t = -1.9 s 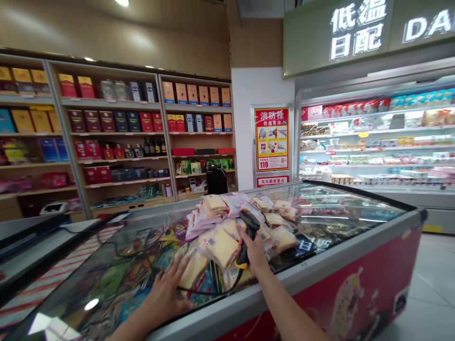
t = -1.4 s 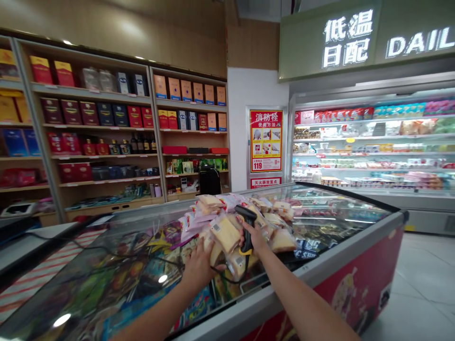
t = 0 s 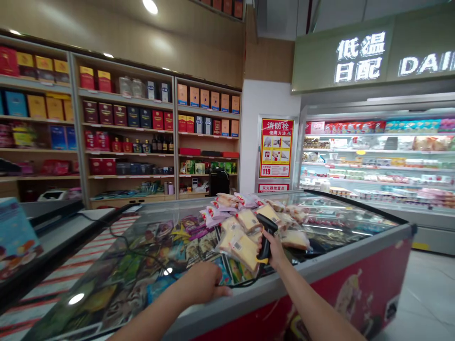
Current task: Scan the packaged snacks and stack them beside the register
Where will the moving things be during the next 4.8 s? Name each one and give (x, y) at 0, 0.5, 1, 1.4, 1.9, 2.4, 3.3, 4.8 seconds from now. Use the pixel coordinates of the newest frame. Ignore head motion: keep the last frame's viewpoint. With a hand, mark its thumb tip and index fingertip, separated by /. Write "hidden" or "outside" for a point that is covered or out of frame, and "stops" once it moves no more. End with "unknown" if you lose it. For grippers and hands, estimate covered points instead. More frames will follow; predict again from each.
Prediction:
black and yellow barcode scanner: (267, 235) (260, 236) (251, 232) (217, 223) (216, 236) (214, 241) (222, 232) (237, 227)
wrapped sliced bread snack: (241, 247) (241, 250) (223, 238) (196, 216) (196, 224) (197, 222) (205, 220) (209, 227)
left hand: (229, 288)/(213, 292) (237, 249)/(230, 245) (221, 231)/(218, 233) (188, 218)/(188, 219) (190, 223)/(192, 224) (190, 222)/(191, 224) (198, 218)/(198, 219) (200, 223)/(200, 224)
right hand: (262, 230)/(263, 232) (256, 230)/(257, 235) (245, 228)/(247, 230) (209, 222)/(214, 226) (208, 235)/(212, 237) (205, 243)/(210, 243) (215, 229)/(217, 232) (232, 224)/(232, 227)

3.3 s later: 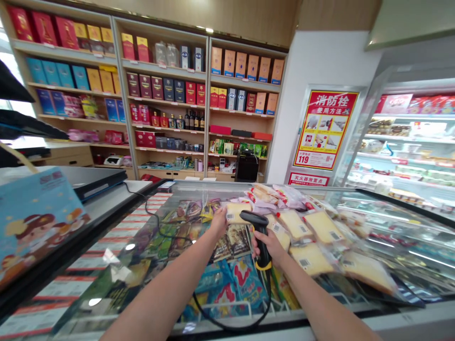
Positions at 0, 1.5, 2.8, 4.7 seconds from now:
black and yellow barcode scanner: (259, 235) (281, 234) (255, 238) (139, 232)
wrapped sliced bread snack: (237, 212) (245, 224) (235, 215) hidden
left hand: (228, 207)/(228, 207) (231, 215)/(231, 216) (234, 229)/(221, 204) unknown
right hand: (252, 231)/(252, 232) (277, 231)/(273, 231) (245, 237)/(252, 240) (121, 234)/(135, 234)

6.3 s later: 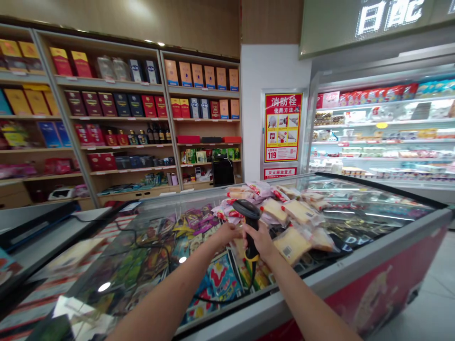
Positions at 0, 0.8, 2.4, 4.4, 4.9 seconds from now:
black and yellow barcode scanner: (250, 224) (229, 233) (125, 255) (247, 223) (215, 218)
wrapped sliced bread snack: (240, 242) (195, 231) (77, 251) (72, 253) (72, 253)
wrapped sliced bread snack: (290, 245) (290, 245) hidden hidden (178, 222)
left hand: (241, 226)/(238, 228) (191, 225)/(184, 219) (64, 253)/(57, 256) unknown
right hand: (241, 225)/(244, 229) (219, 234)/(226, 235) (104, 262)/(122, 259) (237, 223)/(239, 225) (205, 218)/(212, 220)

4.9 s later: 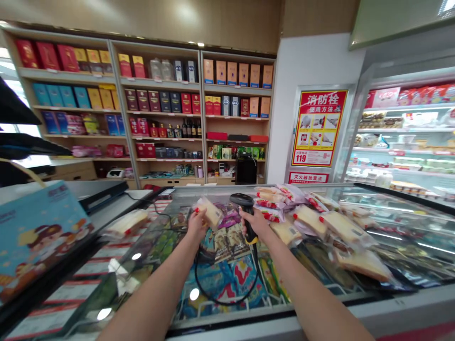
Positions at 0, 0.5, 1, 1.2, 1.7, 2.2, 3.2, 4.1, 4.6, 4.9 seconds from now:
black and yellow barcode scanner: (246, 214) (243, 228) (243, 228) (243, 228) (238, 229) (170, 223) (210, 222) hidden hidden hidden
wrapped sliced bread snack: (210, 212) (219, 223) (219, 217) (220, 217) (208, 210) (136, 214) (126, 219) stops
wrapped sliced bread snack: (345, 227) (345, 227) (345, 227) (345, 227) (345, 227) (345, 227) (345, 227) (345, 227) (348, 226) (336, 221)
left hand: (207, 210)/(203, 209) (212, 217)/(206, 219) (212, 217)/(208, 214) (213, 218)/(208, 214) (201, 212)/(195, 211) (123, 222)/(110, 218) (141, 223)/(142, 210) (334, 217)/(319, 206) (349, 227)/(332, 211) (324, 211)/(315, 203)
right hand: (237, 213)/(242, 216) (233, 227)/(240, 229) (233, 226)/(239, 231) (233, 227)/(240, 233) (227, 226)/(234, 232) (156, 224)/(166, 227) (201, 221)/(209, 226) unknown

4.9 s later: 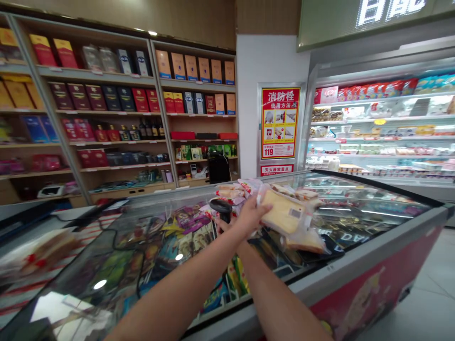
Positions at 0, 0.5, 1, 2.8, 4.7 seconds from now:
black and yellow barcode scanner: hidden (223, 221) (215, 233) (114, 258) (218, 221)
wrapped sliced bread snack: (282, 211) (178, 219) (187, 224) (81, 255) (74, 259)
left hand: (272, 204)/(266, 197) (171, 215)/(170, 217) (182, 227)/(177, 228) (74, 263)/(61, 268) unknown

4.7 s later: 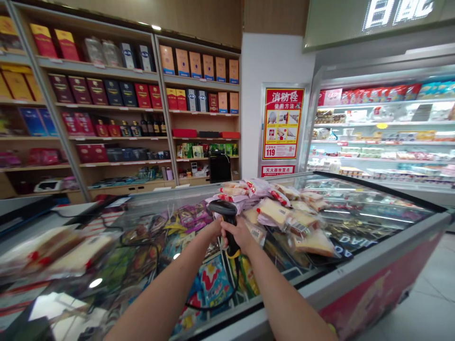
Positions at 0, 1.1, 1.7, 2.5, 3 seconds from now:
black and yellow barcode scanner: (227, 222) (226, 232) (226, 233) (189, 236) (136, 250)
wrapped sliced bread snack: hidden (198, 223) (198, 223) (158, 219) (79, 258)
right hand: (219, 222)/(221, 223) (216, 232)/(222, 236) (215, 233)/(224, 240) (176, 239)/(187, 243) (117, 254)/(133, 257)

